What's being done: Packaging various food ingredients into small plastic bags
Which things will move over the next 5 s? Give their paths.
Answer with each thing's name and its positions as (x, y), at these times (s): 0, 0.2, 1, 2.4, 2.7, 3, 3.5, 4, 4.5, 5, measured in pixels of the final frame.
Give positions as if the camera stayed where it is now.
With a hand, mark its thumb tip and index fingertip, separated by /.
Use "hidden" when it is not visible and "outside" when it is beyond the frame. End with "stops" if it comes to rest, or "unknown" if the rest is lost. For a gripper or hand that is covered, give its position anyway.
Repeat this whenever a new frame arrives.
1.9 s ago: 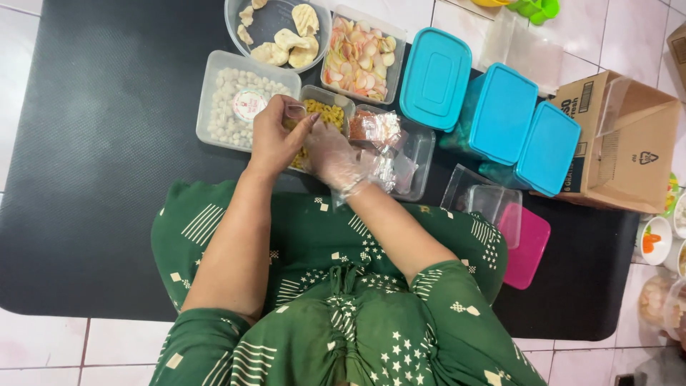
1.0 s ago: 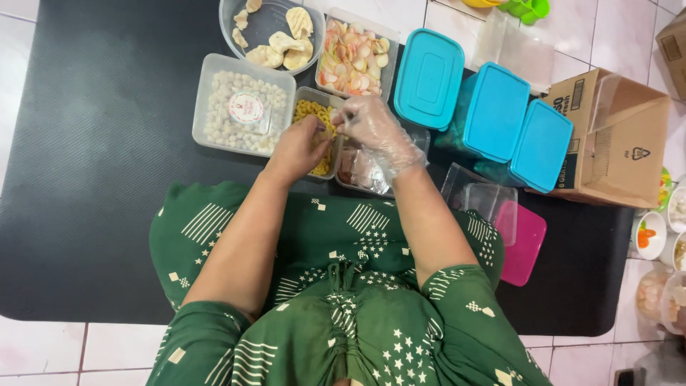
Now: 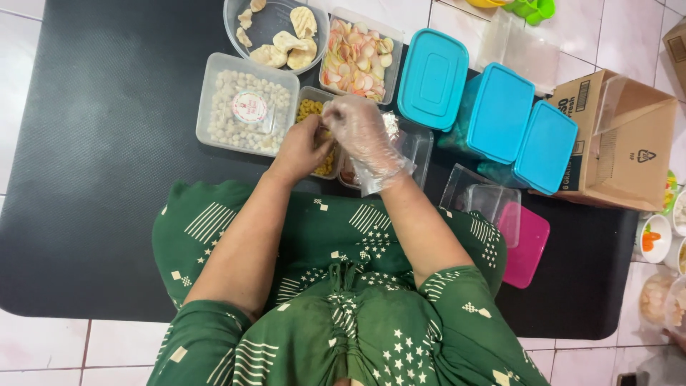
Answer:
small clear plastic bag of macaroni: (323, 133) (325, 133) (336, 129) (335, 139) (334, 141) (334, 144) (333, 145) (331, 143) (331, 146) (330, 149)
left hand: (331, 141)/(321, 133) (332, 139)/(321, 133) (339, 145)/(333, 135) (340, 131)/(340, 126) (332, 134)/(332, 128) (331, 136)/(330, 132) (330, 137)/(330, 134) (327, 135)/(326, 134) (331, 140)/(327, 138) (327, 144)/(324, 141)
right hand: (325, 117)/(325, 118) (329, 130)/(327, 127) (345, 127)/(345, 118) (339, 131)/(340, 121) (338, 137)/(341, 124) (339, 137)/(343, 134) (337, 140)/(340, 135) stops

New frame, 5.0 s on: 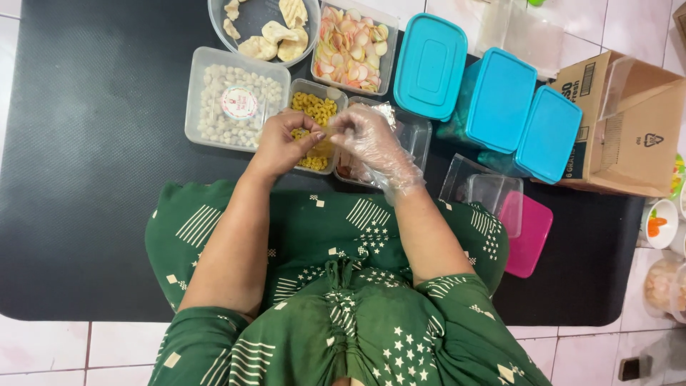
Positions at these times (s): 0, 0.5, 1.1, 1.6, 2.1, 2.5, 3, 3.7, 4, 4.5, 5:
small clear plastic bag of macaroni: (325, 143) (325, 142) (324, 142) (325, 138) (327, 112) (327, 111) (319, 105) stops
left hand: (322, 138)/(319, 135) (320, 136)/(316, 135) (322, 135)/(318, 137) (320, 129)/(317, 127) (295, 104)/(289, 96) (265, 94)/(262, 87) (261, 94)/(258, 89) (265, 94)/(264, 89) (268, 95)/(266, 90) (270, 95)/(269, 91) (275, 97)/(273, 92)
right hand: (330, 136)/(333, 133) (327, 139)/(337, 135) (323, 141)/(322, 107) (332, 132)/(326, 106) (336, 93)/(328, 86) (343, 93)/(339, 85) (315, 108)/(315, 100) (311, 107)/(318, 101) (308, 130)/(319, 116) (320, 97)/(321, 98) (326, 97)/(329, 96)

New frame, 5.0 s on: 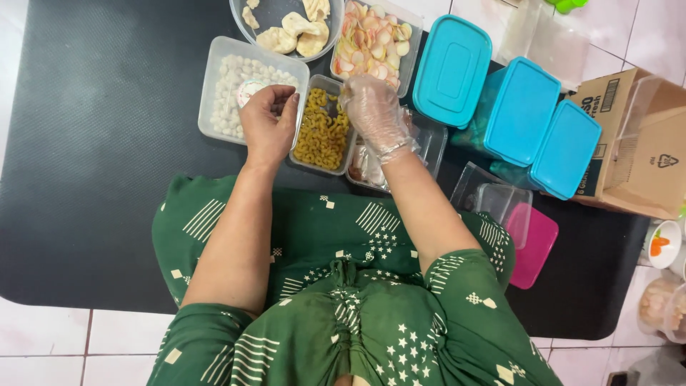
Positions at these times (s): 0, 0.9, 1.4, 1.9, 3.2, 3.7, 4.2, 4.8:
left hand: (293, 94)/(291, 89) (294, 96)/(292, 90) (296, 96)/(292, 90) (275, 89)/(276, 83) (216, 112)/(198, 106) (196, 117)/(193, 107) (289, 127)/(282, 108) (336, 155)/(338, 147)
right hand: (343, 95)/(346, 95) (336, 108)/(339, 109) (346, 103)/(346, 100) (356, 85)/(370, 82) (431, 157)/(433, 157) (426, 151)/(427, 149) (428, 149)/(428, 147) (418, 164)/(423, 160)

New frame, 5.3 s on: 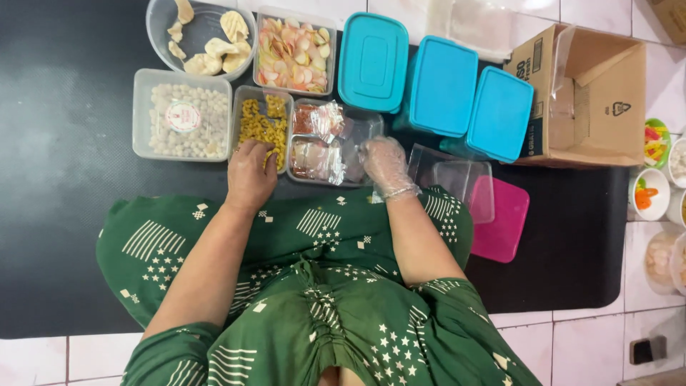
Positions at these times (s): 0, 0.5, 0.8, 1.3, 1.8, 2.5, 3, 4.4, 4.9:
small empty clear plastic bag: hidden hidden hidden (347, 163) (353, 169) (361, 155) (361, 152) (354, 144) (356, 155)
left hand: (274, 158)/(272, 150) (288, 168)/(288, 160) (342, 186)/(347, 179) (339, 188)/(338, 182) (338, 185)/(334, 180) (354, 160)/(350, 142) (350, 142)/(349, 137) (361, 159)/(366, 154) (355, 152)/(359, 153)
right hand: (363, 157)/(363, 156) (360, 154)/(360, 153) (347, 163)/(345, 157) (347, 168)/(350, 159) (360, 156)/(360, 161) (364, 146)/(363, 146) (371, 147)/(369, 143) (367, 152)/(364, 143) (349, 162)/(355, 146)

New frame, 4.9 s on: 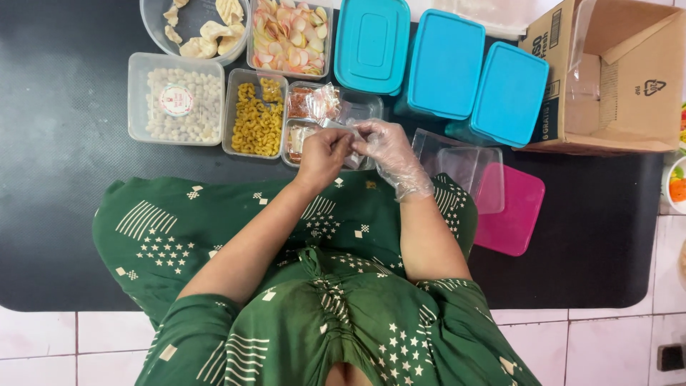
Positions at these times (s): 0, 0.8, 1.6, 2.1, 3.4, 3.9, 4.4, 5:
small empty clear plastic bag: (349, 139) (340, 139) (337, 140) (338, 140) (324, 141) (315, 141) (299, 136) (289, 136)
left hand: (349, 137)/(354, 138) (314, 125)/(317, 127) (335, 139)/(332, 125) (338, 138)/(331, 125) (324, 139)/(325, 139) (319, 140)/(314, 137) (296, 140)/(298, 138) (286, 133)/(288, 135)
right hand: (341, 147)/(347, 130) (363, 124)/(361, 121) (336, 145)/(334, 140) (335, 145)/(334, 144) (320, 143)/(322, 144) (312, 143)/(314, 141) (296, 142)/(301, 139) (282, 139)/(288, 133)

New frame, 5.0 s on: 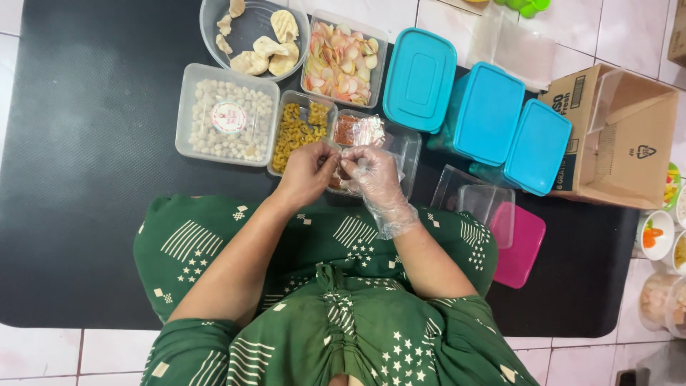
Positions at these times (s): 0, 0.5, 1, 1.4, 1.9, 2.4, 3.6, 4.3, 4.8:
small empty clear plastic bag: (340, 161) (337, 156) (333, 161) (324, 154) (320, 158) (313, 156) (195, 124) (168, 111) (199, 110)
clear square lid with round sticker: (228, 117) (228, 117) (228, 117) (228, 117) (228, 117) (228, 117) (235, 114) (276, 83) (466, 86)
left hand: (336, 158)/(337, 159) (336, 156)/(334, 159) (337, 178)/(336, 135) (327, 168)/(316, 156) (322, 162)/(313, 157) (320, 166)/(308, 153) (205, 125)/(189, 132) (179, 102)/(177, 108) (213, 101)/(200, 105)
right hand: (334, 164)/(339, 158) (341, 163)/(336, 152) (332, 155)/(341, 148) (330, 153)/(327, 150) (317, 161)/(318, 157) (309, 157)/(313, 154) (275, 84)/(279, 82) (333, 75)/(335, 73) (505, 114)/(507, 116)

